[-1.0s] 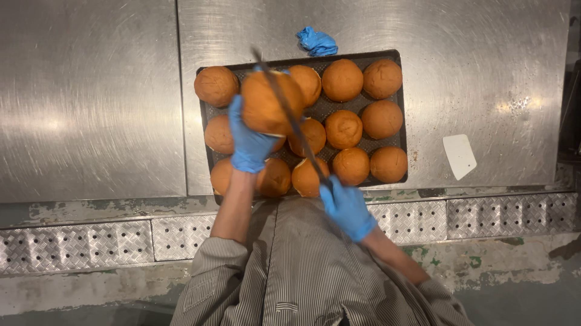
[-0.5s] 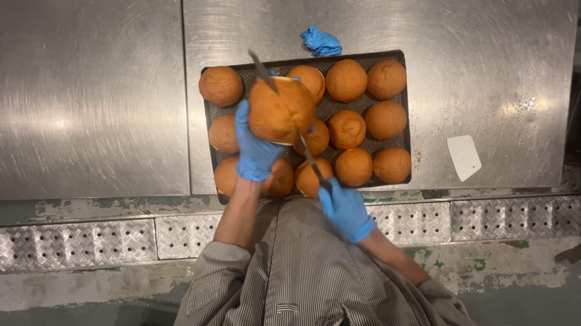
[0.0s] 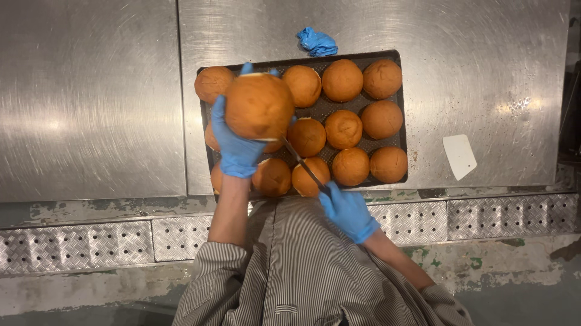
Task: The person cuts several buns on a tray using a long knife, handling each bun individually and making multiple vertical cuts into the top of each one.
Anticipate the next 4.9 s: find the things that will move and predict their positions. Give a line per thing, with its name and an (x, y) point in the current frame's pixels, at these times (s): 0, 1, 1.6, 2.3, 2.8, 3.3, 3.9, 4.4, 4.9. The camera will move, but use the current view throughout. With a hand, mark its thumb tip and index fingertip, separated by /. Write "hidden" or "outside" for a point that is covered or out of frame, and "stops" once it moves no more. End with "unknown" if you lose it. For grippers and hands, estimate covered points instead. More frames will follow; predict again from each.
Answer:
long serrated knife: (287, 143) (290, 95) (272, 102) (275, 142) (304, 111) (288, 104) (280, 93) (281, 89) (282, 97)
round golden bun: (259, 107) (281, 112) (267, 106) (230, 94) (264, 99) (268, 98) (269, 104) (274, 106) (277, 103)
left hand: (217, 94)/(247, 69) (234, 103)/(266, 80) (226, 100)/(250, 80) (190, 97)/(215, 73) (220, 105)/(250, 86) (231, 104)/(258, 84) (226, 100)/(252, 77) (234, 99)/(255, 76) (241, 97)/(269, 79)
right hand: (323, 194)/(328, 187) (311, 174)/(311, 168) (305, 176)/(311, 165) (323, 196)/(326, 188) (325, 181)/(323, 179) (312, 182)/(310, 176) (306, 174)/(309, 167) (306, 170)/(310, 160) (305, 166)/(311, 157)

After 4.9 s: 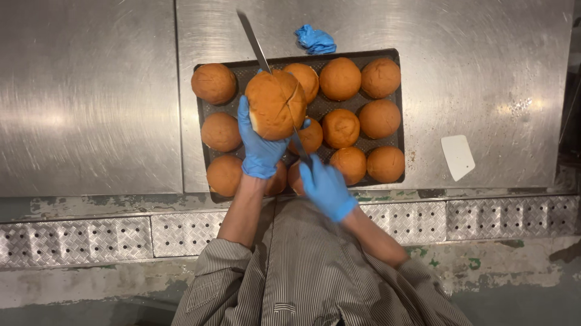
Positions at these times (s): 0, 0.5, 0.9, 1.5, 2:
long serrated knife: (281, 98) (300, 158) (411, 163) (401, 119) (412, 123)
round golden bun: (275, 104) (232, 78) (228, 93) (229, 85) (245, 90)
round golden bun: (213, 83) (213, 83) (213, 83) (213, 83) (223, 76)
left hand: (238, 98)/(267, 80) (202, 78)/(221, 64) (210, 76)/(207, 70) (236, 100)/(222, 79) (206, 96)/(192, 87)
right hand: (303, 168)/(309, 159) (337, 208)/(341, 204) (401, 184)/(406, 181) (391, 159)/(404, 157) (395, 159)/(398, 155)

